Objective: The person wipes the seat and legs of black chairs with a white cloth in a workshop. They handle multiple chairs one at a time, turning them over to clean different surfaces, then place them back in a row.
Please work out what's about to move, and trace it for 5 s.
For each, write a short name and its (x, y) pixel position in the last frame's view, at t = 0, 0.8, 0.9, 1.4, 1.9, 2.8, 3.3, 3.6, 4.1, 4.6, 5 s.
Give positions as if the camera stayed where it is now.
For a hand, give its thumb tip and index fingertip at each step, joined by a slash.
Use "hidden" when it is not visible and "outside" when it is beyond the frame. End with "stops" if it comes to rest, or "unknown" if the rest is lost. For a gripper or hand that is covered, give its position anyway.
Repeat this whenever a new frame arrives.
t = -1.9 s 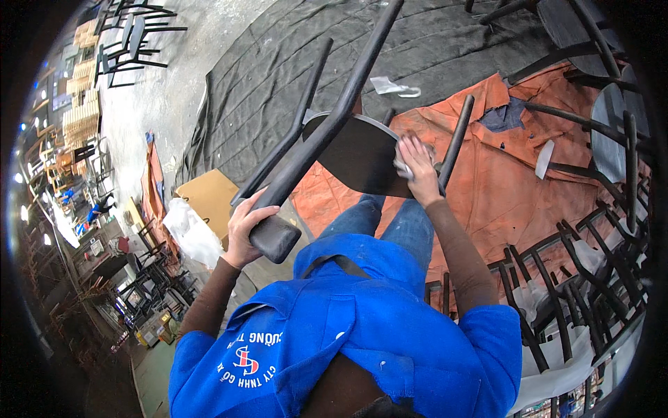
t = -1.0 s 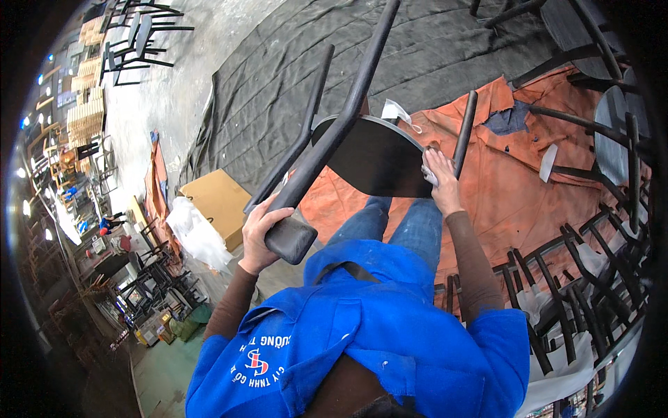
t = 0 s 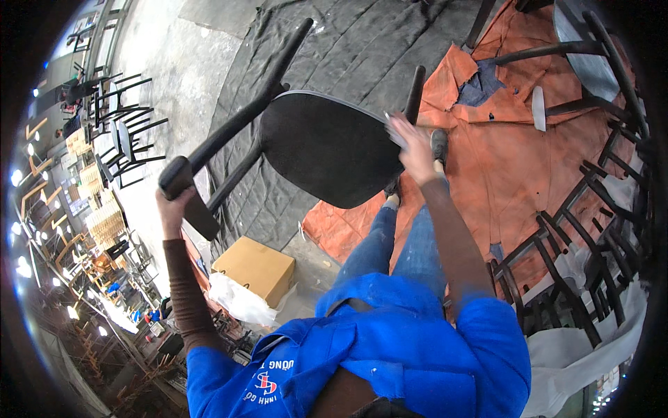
black wooden chair: (324, 148) (353, 52) (351, 65) (346, 62) stops
white folded sanding cloth: (396, 133) (450, 148) (444, 121) (392, 19) (394, 21) (380, 13) (409, 28) (418, 37) (409, 31) (393, 22) (415, 34)
left hand: (191, 188)/(182, 172) outside (324, 17)/(297, 13) (347, 25)/(327, 27) (350, 27)/(330, 28) (349, 25)/(328, 26) (343, 24)/(324, 26) stops
right hand: (407, 146)/(393, 121) (448, 146)/(446, 144) (444, 121)/(441, 120) (388, 22)/(386, 18) (392, 22)/(384, 15) (385, 18)/(375, 9) (408, 33)/(405, 22) (414, 38)/(415, 24) (406, 35)/(397, 24) (406, 33)/(392, 23) (412, 40)/(413, 27)

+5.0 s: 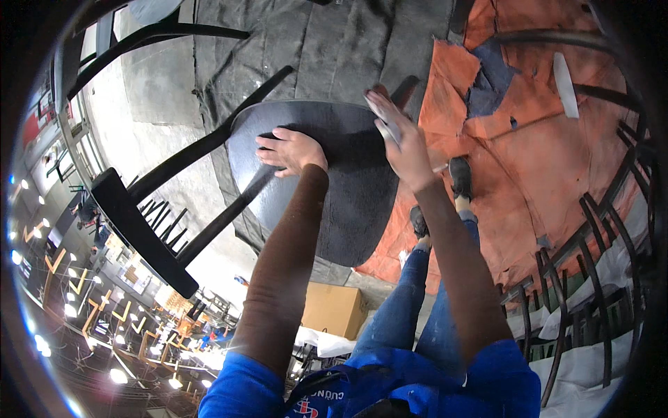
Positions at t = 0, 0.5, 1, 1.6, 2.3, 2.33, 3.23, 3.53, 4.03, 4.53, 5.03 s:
black wooden chair: (311, 180) (312, 177) (314, 176) (315, 176) (312, 175) (312, 171) (319, 175) (326, 180) (337, 187) (322, 223) (308, 271)
white folded sanding cloth: (382, 117) (381, 121) (379, 119) (377, 115) (390, 195) (388, 165) (390, 221) (382, 237) (449, 139) (407, 185) (367, 291)
right hand: (382, 131)/(374, 105) (378, 138)/(379, 110) (379, 130)/(375, 104) (367, 126)/(369, 88) (382, 210)/(398, 176) (381, 196)/(397, 163) (381, 219)/(397, 197) (374, 237)/(380, 235) (454, 140)/(448, 125) (408, 184)/(411, 171) (354, 290)/(358, 278)

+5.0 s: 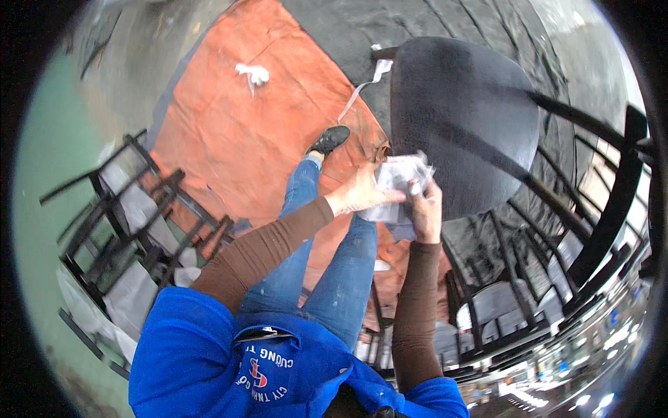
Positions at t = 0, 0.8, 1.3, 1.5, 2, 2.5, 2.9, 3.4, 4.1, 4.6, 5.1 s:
black wooden chair: (462, 125) (461, 127) (460, 121) (459, 122) (459, 125) (459, 121) (460, 118) (460, 110) (470, 113) (476, 115) (479, 119)
white folded sanding cloth: (397, 186) (410, 142) (409, 167) (414, 112) (422, 57) (422, 39) (428, 39) (403, 57) (402, 48) (423, 45) (459, 58)
left hand: (398, 198)/(400, 174) (411, 148)/(403, 129) (417, 163)/(406, 139) (418, 132)/(406, 109) (424, 93)/(412, 69) (419, 71)/(417, 53) (415, 67)/(417, 51) (411, 55)/(414, 46) (415, 54)/(422, 43) (411, 56)/(424, 45) (430, 61)/(449, 54)
right hand: (413, 178)/(409, 170) (452, 86)/(477, 74) (451, 91)/(477, 77) (451, 91)/(477, 78) (450, 93)/(477, 79) (447, 96)/(475, 83) (444, 100)/(472, 86) (440, 101)/(466, 86) unknown

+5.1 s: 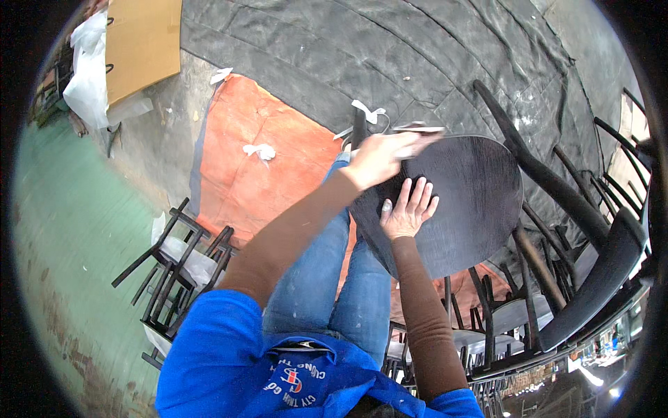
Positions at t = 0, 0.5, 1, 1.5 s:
white folded sanding cloth: (416, 139) (454, 144) (496, 145) (497, 146)
left hand: (385, 157)/(404, 139) (416, 166)/(440, 142) (458, 158)/(483, 146) (466, 152)/(490, 147)
right hand: (388, 200)/(408, 181) (495, 169)/(515, 177) (488, 168)/(510, 177) (483, 167)/(506, 177)

